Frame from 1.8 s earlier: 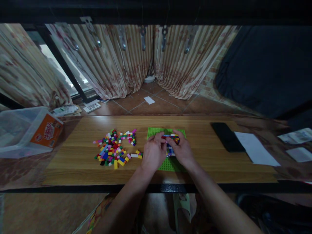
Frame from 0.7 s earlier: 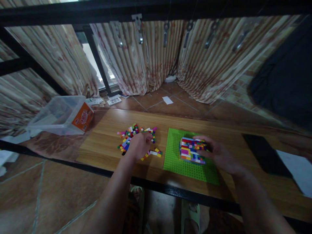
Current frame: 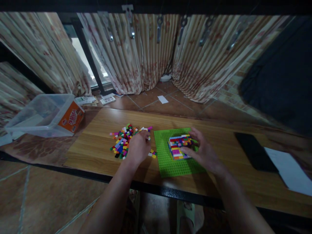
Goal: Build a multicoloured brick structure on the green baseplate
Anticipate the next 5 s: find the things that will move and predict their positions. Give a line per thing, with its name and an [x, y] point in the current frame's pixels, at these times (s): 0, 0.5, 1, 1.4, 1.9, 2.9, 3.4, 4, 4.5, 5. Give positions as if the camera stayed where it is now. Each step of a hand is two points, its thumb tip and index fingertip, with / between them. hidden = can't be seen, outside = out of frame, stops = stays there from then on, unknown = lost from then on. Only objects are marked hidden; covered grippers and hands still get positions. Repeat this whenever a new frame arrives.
left hand: [145, 141]/[151, 139] [173, 141]/[177, 141] [177, 143]/[179, 142] [178, 143]/[182, 138] [176, 143]/[180, 130] [176, 143]/[178, 129] [148, 134]/[152, 130] [136, 138]/[141, 135] [143, 138]/[146, 139] [144, 136]/[149, 132]
right hand: [180, 148]/[190, 128] [177, 145]/[191, 128] [179, 147]/[187, 128] [180, 150]/[186, 131] [180, 137]/[183, 130] [178, 138]/[183, 131] [179, 138]/[184, 133] [175, 153]/[182, 132] [183, 154]/[184, 134] [187, 156]/[186, 133]

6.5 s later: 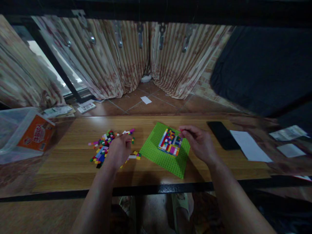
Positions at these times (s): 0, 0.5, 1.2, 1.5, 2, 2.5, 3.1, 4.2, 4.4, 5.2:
green baseplate with multicoloured brick structure: [167, 148] [167, 148] [167, 148] [167, 148] [167, 148] [167, 148] [167, 148] [175, 145] stops
small red brick: [179, 129] [179, 132] [142, 149] [139, 150] [133, 152] [128, 153] stops
small green brick: hidden hidden hidden hidden [146, 137] [165, 142] hidden hidden hidden hidden
left hand: [129, 142]/[134, 143] [124, 143]/[130, 140] [133, 142]/[132, 141] [128, 140]/[131, 139] [147, 139]/[151, 133] [164, 143]/[170, 144] [167, 143]/[171, 141] [170, 141]/[173, 142] [170, 141]/[173, 141] [169, 141]/[168, 138]
right hand: [182, 132]/[179, 130] [181, 132]/[178, 132] [142, 150]/[139, 152] [140, 147]/[137, 148] [162, 131]/[158, 130] [179, 126]/[176, 127] [179, 128]/[176, 129] [183, 128]/[178, 129] [181, 129]/[177, 130] [179, 132]/[175, 131]

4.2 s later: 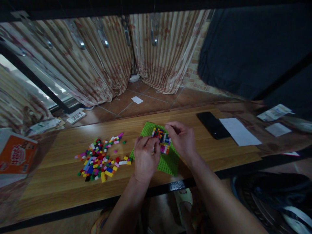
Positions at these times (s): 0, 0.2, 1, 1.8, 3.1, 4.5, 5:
left hand: [157, 142]/[160, 142] [157, 141]/[160, 141] [157, 141]/[156, 138] [154, 144]/[153, 137] [146, 159]/[144, 140] [78, 150]/[77, 145] [108, 157]/[115, 151]
right hand: [167, 127]/[164, 128] [166, 128]/[163, 129] [165, 130]/[162, 130] [157, 138]/[157, 130] [155, 140]/[154, 123] [125, 165]/[123, 162] [124, 164]/[121, 163]

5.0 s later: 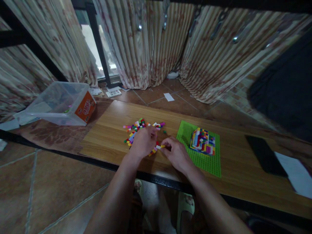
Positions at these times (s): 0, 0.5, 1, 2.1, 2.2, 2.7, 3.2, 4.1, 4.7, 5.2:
small yellow brick: [163, 146] [164, 144] [169, 143] [162, 146] [162, 146] [165, 142] [168, 137] [168, 137] [167, 137] [215, 135]
left hand: [154, 137]/[160, 134] [155, 139]/[161, 137] [139, 129]/[142, 127] [130, 153]/[129, 151] [130, 152]/[130, 150] [136, 141]/[135, 141] [158, 140]/[162, 140] [167, 140]/[167, 132] [167, 139]/[166, 133] [175, 143]/[176, 138]
right hand: [163, 149]/[161, 147] [165, 146]/[161, 144] [170, 145]/[167, 144] [165, 146]/[161, 146] [164, 146]/[161, 146] [164, 146]/[162, 148] [170, 135]/[167, 134] [169, 137]/[168, 135] [170, 137]/[166, 135] [216, 138]/[214, 135]

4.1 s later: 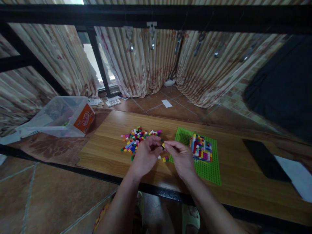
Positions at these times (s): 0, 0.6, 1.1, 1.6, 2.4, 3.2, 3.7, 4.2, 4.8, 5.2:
small yellow brick: [163, 146] [162, 146] [209, 142] [203, 149] [200, 147] hidden hidden hidden hidden hidden
small yellow brick: [164, 159] [164, 159] [164, 159] [164, 159] [164, 159] [164, 159] [164, 159] [164, 159] [165, 156] [173, 156]
left hand: [163, 148]/[162, 140] [162, 148]/[161, 142] [171, 151]/[172, 146] [186, 157]/[189, 148] [191, 160]/[195, 149] [191, 162]/[194, 150] [180, 150]/[183, 140] [149, 130]/[146, 125] [142, 131]/[140, 127] [151, 133]/[149, 129]
right hand: [165, 145]/[164, 144] [165, 145]/[161, 144] [209, 145]/[208, 142] [206, 151]/[202, 151] [205, 149]/[201, 150] [200, 146]/[201, 148] [211, 145]/[211, 147] [173, 159]/[170, 160] [167, 159]/[164, 157] [178, 157]/[172, 154]

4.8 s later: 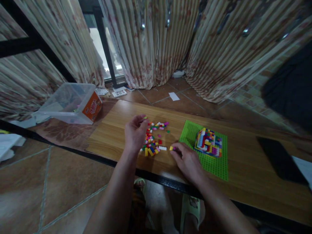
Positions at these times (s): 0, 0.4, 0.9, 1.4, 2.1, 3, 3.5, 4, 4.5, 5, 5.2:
small yellow brick: [171, 148] [180, 148] [219, 141] [212, 143] [207, 142] hidden hidden hidden hidden hidden hidden
left hand: [149, 121]/[147, 117] [159, 123]/[156, 120] [172, 129]/[170, 125] [177, 132]/[175, 129] [176, 132]/[175, 130] [183, 145]/[186, 140] [188, 156]/[187, 149] [165, 141]/[169, 140] [157, 142]/[159, 143] [158, 140]/[160, 138] [157, 139]/[160, 139]
right hand: [173, 151]/[170, 149] [185, 149]/[179, 146] [222, 146]/[219, 145] [216, 144]/[212, 144] [210, 144]/[209, 144] [229, 140]/[222, 141] [215, 142]/[213, 139] [220, 139]/[218, 138] [223, 138]/[221, 138] unknown

